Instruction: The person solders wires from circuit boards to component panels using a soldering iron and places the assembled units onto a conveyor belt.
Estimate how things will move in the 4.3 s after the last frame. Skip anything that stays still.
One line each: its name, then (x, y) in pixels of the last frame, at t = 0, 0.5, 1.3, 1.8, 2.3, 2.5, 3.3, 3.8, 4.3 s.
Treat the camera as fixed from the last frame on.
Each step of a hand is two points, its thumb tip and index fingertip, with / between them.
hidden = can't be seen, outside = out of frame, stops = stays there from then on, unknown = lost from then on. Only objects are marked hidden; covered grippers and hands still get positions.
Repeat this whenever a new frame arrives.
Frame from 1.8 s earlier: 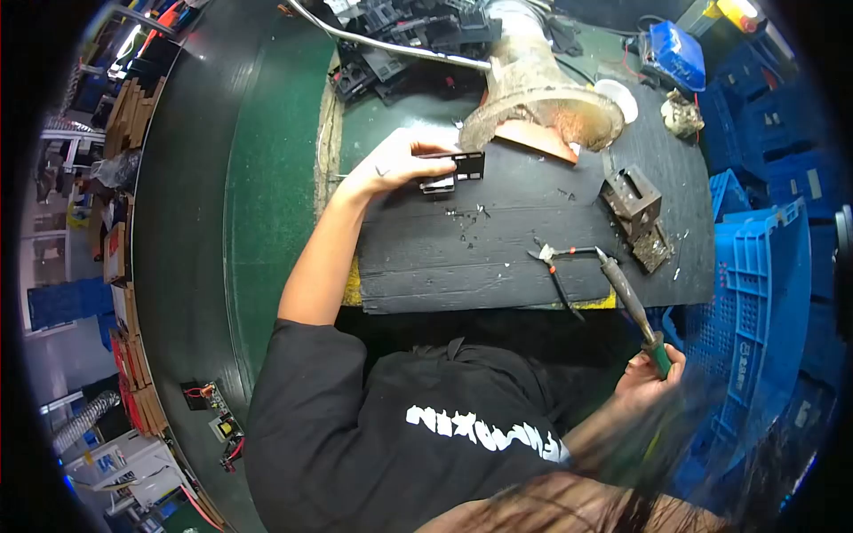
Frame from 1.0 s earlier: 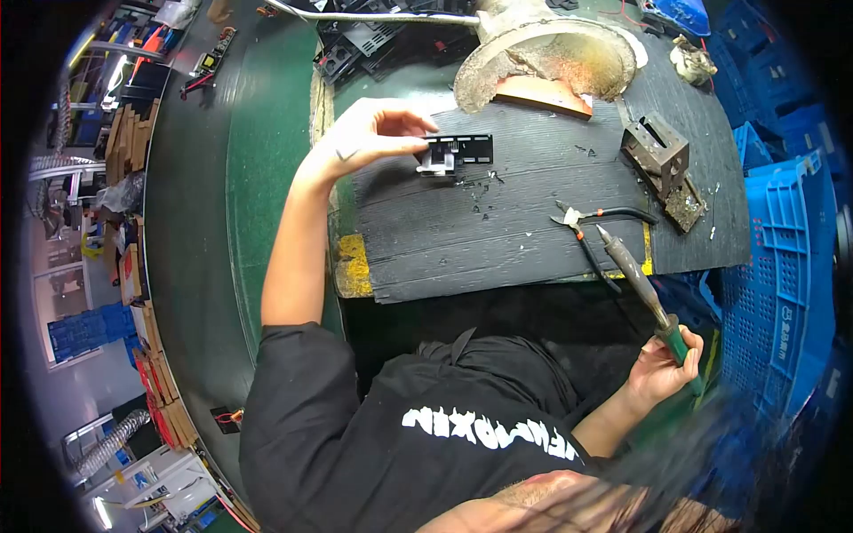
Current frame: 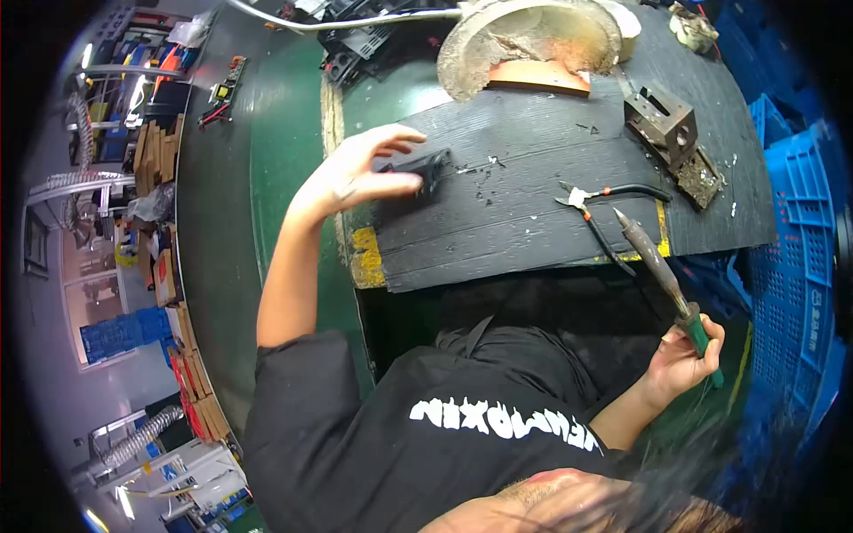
soldering iron with green handle: (669, 285) (663, 280) (658, 288) (657, 280) (637, 260) (619, 250) (561, 214) stops
black vented socket panel: (417, 173) (415, 132) (454, 122) stops
silver solder wire: hidden hidden hidden (345, 155) (344, 156) (404, 156) (429, 157) stops
left hand: (417, 183)/(419, 145) (402, 148)/(390, 126) (415, 115)/(419, 108) (336, 146)/(341, 137) (336, 166)/(334, 160) (405, 172)/(405, 161) (432, 173)/(429, 162) stops
right hand: (718, 346)/(708, 320) (716, 336)/(702, 309) (710, 344)/(697, 321) (711, 339)/(697, 315) (701, 310)/(681, 287) (687, 294)/(665, 270) (628, 244)/(602, 224) (629, 240)/(602, 218) (627, 238)/(600, 216)

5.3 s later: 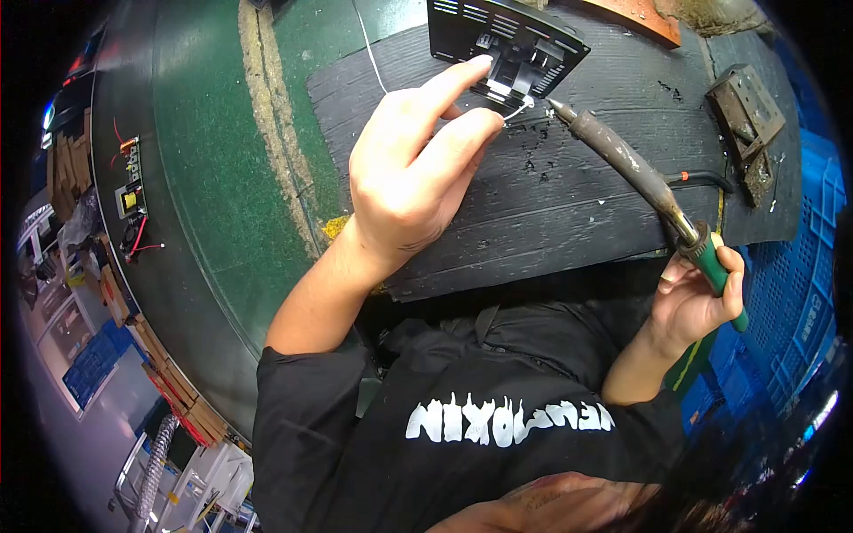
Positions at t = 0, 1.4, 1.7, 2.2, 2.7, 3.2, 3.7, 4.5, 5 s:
soldering iron with green handle: (665, 203) (658, 202) (659, 203) (658, 202) (658, 203) (669, 197) (673, 140) (704, 161) (703, 169)
silver solder wire: (510, 116) (513, 111) (512, 111) (512, 108) (511, 109) (485, 109) (391, 57) stops
left hand: (479, 130)/(486, 113) (478, 121)/(484, 106) (484, 122)/(485, 104) (473, 120)/(483, 104) (474, 122)/(482, 104) (452, 116)/(456, 100) (248, 199)/(228, 183) (225, 106)/(204, 86) (325, 102)/(278, 57)
right hand: (741, 284)/(720, 246) (738, 277)/(715, 241) (738, 275)/(714, 239) (738, 274)/(713, 237) (735, 273)/(713, 233) (744, 268)/(722, 231) (737, 192)/(718, 169) (734, 192)/(710, 174) (735, 201)/(712, 182)

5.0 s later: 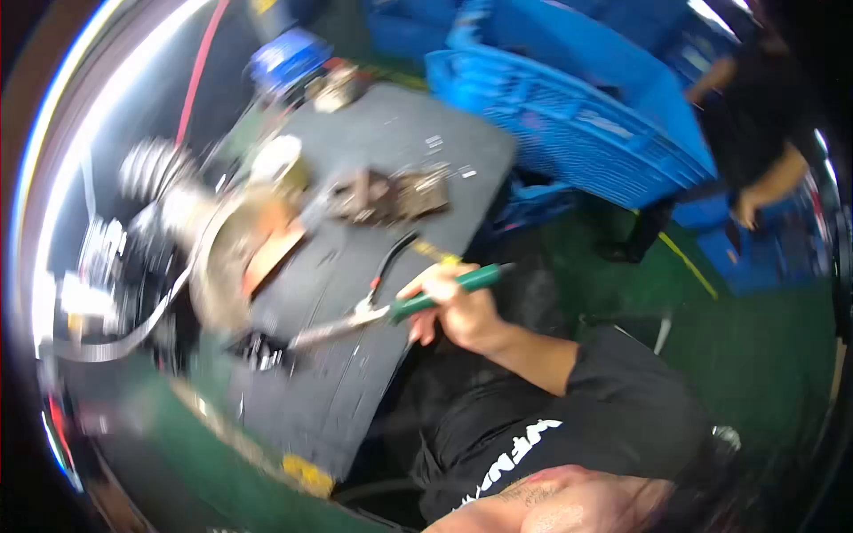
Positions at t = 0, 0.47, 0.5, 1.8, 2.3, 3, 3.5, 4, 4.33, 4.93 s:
soldering iron with green handle: (380, 314) (388, 308) (389, 306) (385, 296) (377, 309) (374, 310) (365, 323) stops
left hand: (235, 462)/(195, 454) (301, 490)/(252, 471) (302, 485)/(253, 466) (271, 394)/(270, 385) (283, 393)/(266, 381) (280, 389)/(266, 387) (278, 386)/(270, 381) stops
right hand: (431, 281)/(408, 297) (446, 277)/(417, 283) (447, 276)/(418, 282) (441, 264)/(410, 273) (425, 277)/(396, 287) (415, 280)/(387, 289) (407, 297)/(380, 306) stops

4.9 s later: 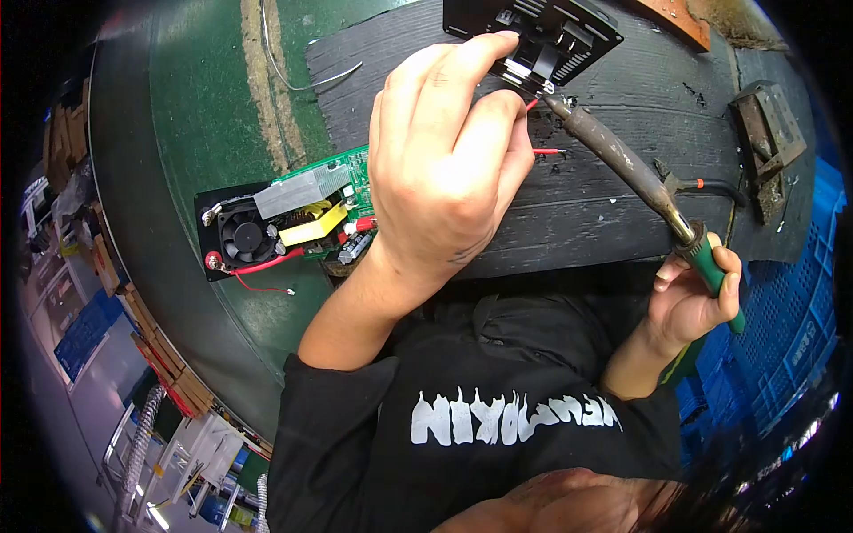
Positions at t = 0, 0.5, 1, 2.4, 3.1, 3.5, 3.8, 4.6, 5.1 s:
soldering iron with green handle: (668, 209) (667, 210) (661, 217) (679, 227) (681, 227) (681, 230) (687, 236) (680, 237) (674, 228)
black vented socket panel: (532, 32) (532, 32) (532, 32) (532, 32) (532, 32) (532, 32) (531, 31) (514, 34) (519, 35)
left hand: (499, 118)/(507, 107) (502, 120)/(504, 105) (505, 125)/(502, 104) (505, 128)/(502, 108) (505, 128)/(502, 108) (506, 129)/(505, 106) (506, 141)/(515, 123) (518, 134)/(521, 113) (507, 131)/(512, 112)
right hand: (737, 285)/(717, 245) (735, 295)/(717, 250) (725, 304)/(711, 264) (736, 306)/(725, 267) (738, 309)/(725, 271) (737, 310)/(727, 272) (741, 318)/(730, 277) (739, 313)/(728, 275) (737, 308)/(723, 264)

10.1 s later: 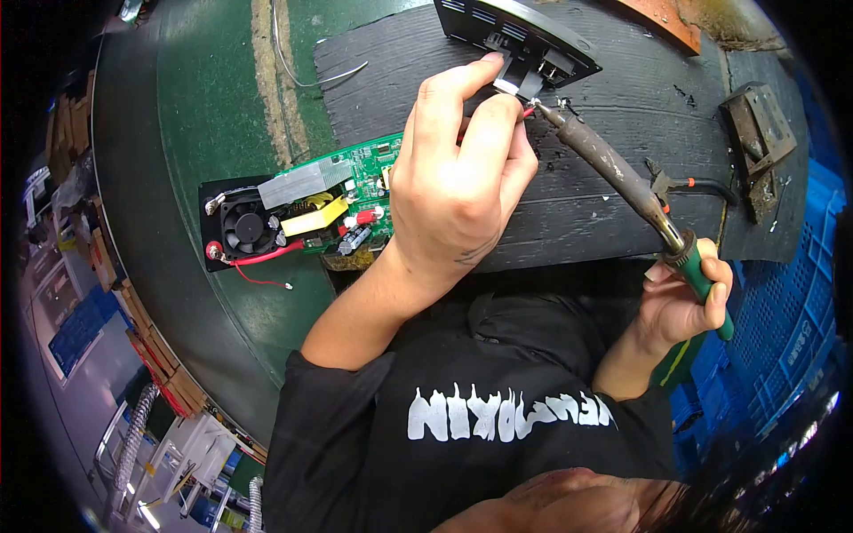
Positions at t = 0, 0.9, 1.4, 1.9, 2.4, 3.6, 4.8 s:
soldering iron with green handle: (660, 223) (670, 223) (672, 226) (676, 233) (694, 263) (687, 287) (656, 204)
black vented socket panel: (517, 43) (517, 43) (517, 43) (517, 43) (517, 43) (242, 201) (141, 319)
green circuit board with fan and red wires: (323, 204) (323, 204) (323, 204) (323, 204) (323, 204) (203, 290) (198, 363)
green circuit board with fan and red wires: hidden (122, 59) (122, 59) (122, 59) (122, 59) (122, 59) (114, 113)
right hand: (726, 297)/(707, 256) (729, 293)/(714, 254) (729, 295)/(714, 260) (730, 304)/(719, 266) (737, 338)/(727, 304) (718, 370)/(716, 335) (741, 296)/(718, 252)

